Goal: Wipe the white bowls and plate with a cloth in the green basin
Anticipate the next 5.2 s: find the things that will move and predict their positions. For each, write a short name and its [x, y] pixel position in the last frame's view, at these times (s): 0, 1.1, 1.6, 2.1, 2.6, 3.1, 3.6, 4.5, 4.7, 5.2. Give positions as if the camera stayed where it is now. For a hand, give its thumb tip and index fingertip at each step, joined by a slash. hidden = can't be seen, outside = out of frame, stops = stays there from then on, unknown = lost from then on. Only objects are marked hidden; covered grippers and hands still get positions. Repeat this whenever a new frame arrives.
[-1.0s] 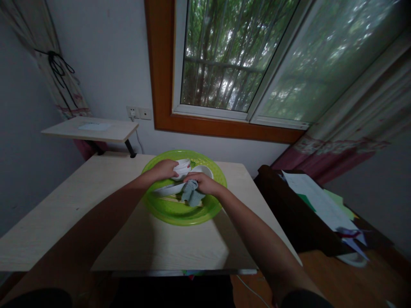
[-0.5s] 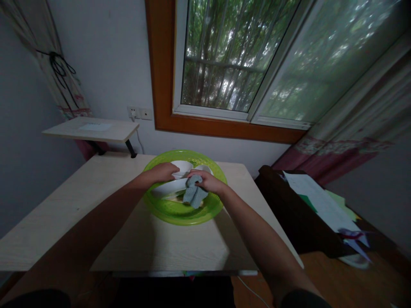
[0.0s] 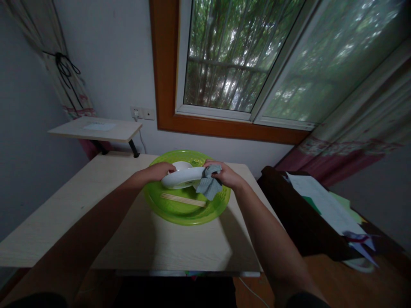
white plate: [184, 177] [181, 168] [182, 172] [183, 176] [185, 180] [181, 169] [183, 167] [181, 167] [182, 168] [184, 172]
grey cloth: [209, 183] [201, 182] [202, 162] [176, 173] [177, 171] [183, 164] [163, 179] [177, 169] [174, 169] [184, 162]
left hand: [173, 177]/[175, 176] [172, 163]/[176, 161] unknown
right hand: [208, 176]/[204, 171] [204, 176]/[193, 175] [207, 155]/[209, 147] [183, 176]/[176, 169] [178, 169]/[177, 170] [186, 169]/[188, 168] [174, 181]/[166, 176] [183, 178]/[178, 175] [176, 182]/[171, 177] [183, 169]/[184, 163]

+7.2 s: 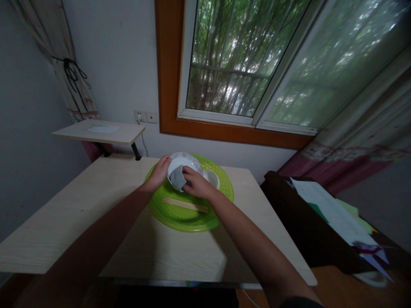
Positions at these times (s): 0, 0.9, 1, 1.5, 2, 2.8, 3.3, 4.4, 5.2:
grey cloth: [178, 178] [189, 164] [190, 167] [188, 175] [176, 177] [192, 166] [186, 177] [194, 164] [178, 177]
right hand: [182, 185]/[178, 184] [187, 172]/[189, 169] [190, 172]/[191, 171] [191, 177]/[190, 172] [184, 185]/[176, 186] [195, 171]/[192, 170] [187, 181]/[187, 178] [197, 168]/[193, 166] [183, 187]/[181, 188]

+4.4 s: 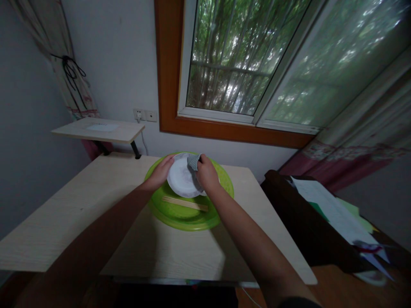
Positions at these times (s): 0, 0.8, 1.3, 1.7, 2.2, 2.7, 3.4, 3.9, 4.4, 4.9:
white plate: [185, 175] [181, 166] [187, 177] [186, 175] [181, 168] [185, 170] [187, 179] [183, 170] [187, 174] [188, 185]
grey cloth: [194, 163] [177, 176] [180, 171] [192, 163] [189, 171] [177, 176] [191, 168] [184, 179] [177, 178] [181, 170]
left hand: [174, 159]/[179, 157] [165, 155]/[168, 153] [175, 160]/[180, 158] [175, 159]/[179, 157] [167, 156]/[170, 153] [170, 157]/[174, 155] [176, 161]/[181, 160] [169, 157]/[172, 155] [173, 160]/[177, 159] [178, 163]/[185, 164]
right hand: [197, 167]/[193, 165] [183, 186]/[180, 186] [181, 181]/[179, 175] [192, 171]/[192, 168] [190, 176]/[192, 174] [181, 184]/[177, 184] [195, 170]/[195, 169] [188, 183]/[188, 184] [181, 183]/[175, 182] [182, 171]/[179, 172]

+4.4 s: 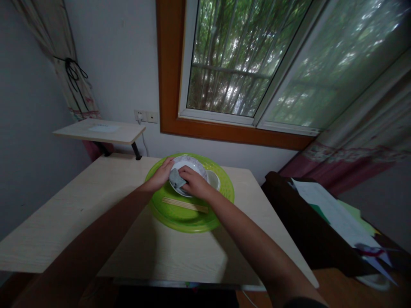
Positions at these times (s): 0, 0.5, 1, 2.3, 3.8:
white plate: [187, 175] [189, 186] [187, 178] [187, 179] [181, 170]
grey cloth: [177, 179] [181, 172] [192, 166] [176, 175] [184, 179]
left hand: [173, 161]/[177, 160] [178, 164]/[185, 165] [175, 160]/[180, 160] [174, 161]/[179, 163] [166, 156]/[169, 156]
right hand: [181, 184]/[175, 183] [182, 173]/[179, 173] [196, 168]/[192, 166] [176, 186]/[174, 183] [187, 183]/[183, 179]

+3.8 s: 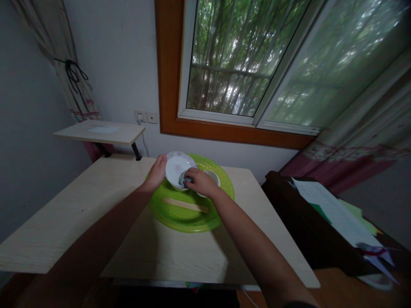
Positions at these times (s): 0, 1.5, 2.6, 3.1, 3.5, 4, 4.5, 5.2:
white plate: [181, 170] [182, 172] [187, 182] [182, 173] [182, 172] [186, 180] [183, 174] [182, 171]
grey cloth: [184, 179] [189, 177] [179, 172] [189, 173] [175, 180] [182, 168] [189, 168] [179, 181]
left hand: [166, 157]/[169, 157] [168, 158]/[172, 157] [177, 163]/[182, 163] [169, 158]/[173, 157] [167, 157]/[172, 157] [176, 162]/[181, 163] [170, 159]/[174, 159] [168, 157]/[172, 157]
right hand: [187, 183]/[183, 179] [191, 178]/[192, 177] [182, 178]/[179, 177] [190, 176]/[190, 172] [181, 188]/[177, 188] [182, 179]/[181, 172] [186, 172]/[190, 172] [180, 185]/[180, 188]

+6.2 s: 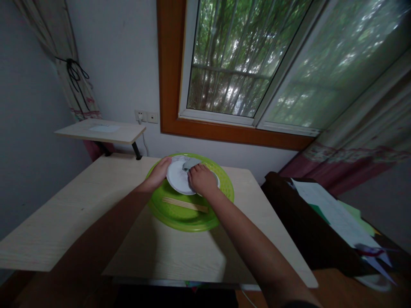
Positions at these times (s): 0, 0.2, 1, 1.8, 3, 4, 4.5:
white plate: [184, 175] [181, 171] hidden [186, 179] [179, 167] [186, 179] [181, 172]
grey cloth: [191, 164] [193, 166] [179, 182] [190, 165] [187, 174] [189, 164] [193, 174]
right hand: [189, 173]/[190, 171] [191, 172]/[193, 173] [182, 187]/[180, 191] [192, 173]/[189, 168] [186, 174]/[187, 172] [188, 173]/[186, 166] [195, 169]/[195, 169]

